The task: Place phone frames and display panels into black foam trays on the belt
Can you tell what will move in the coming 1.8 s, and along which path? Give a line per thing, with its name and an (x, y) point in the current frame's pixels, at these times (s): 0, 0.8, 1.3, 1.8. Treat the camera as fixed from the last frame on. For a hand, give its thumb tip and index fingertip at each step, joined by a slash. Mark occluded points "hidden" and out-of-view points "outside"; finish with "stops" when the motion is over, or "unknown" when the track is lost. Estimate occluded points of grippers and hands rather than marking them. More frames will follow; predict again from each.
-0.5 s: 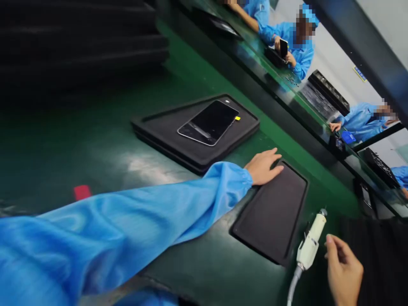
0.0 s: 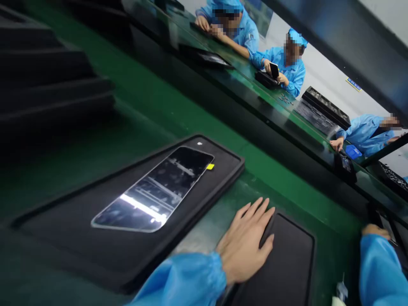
black foam tray: (368, 236) (317, 201) outside outside
phone frame with white battery label: hidden (321, 195) (302, 305) (296, 295)
left hand: (268, 235)/(275, 210) (282, 232)/(279, 208) (274, 250)/(279, 211) (274, 269)/(277, 223)

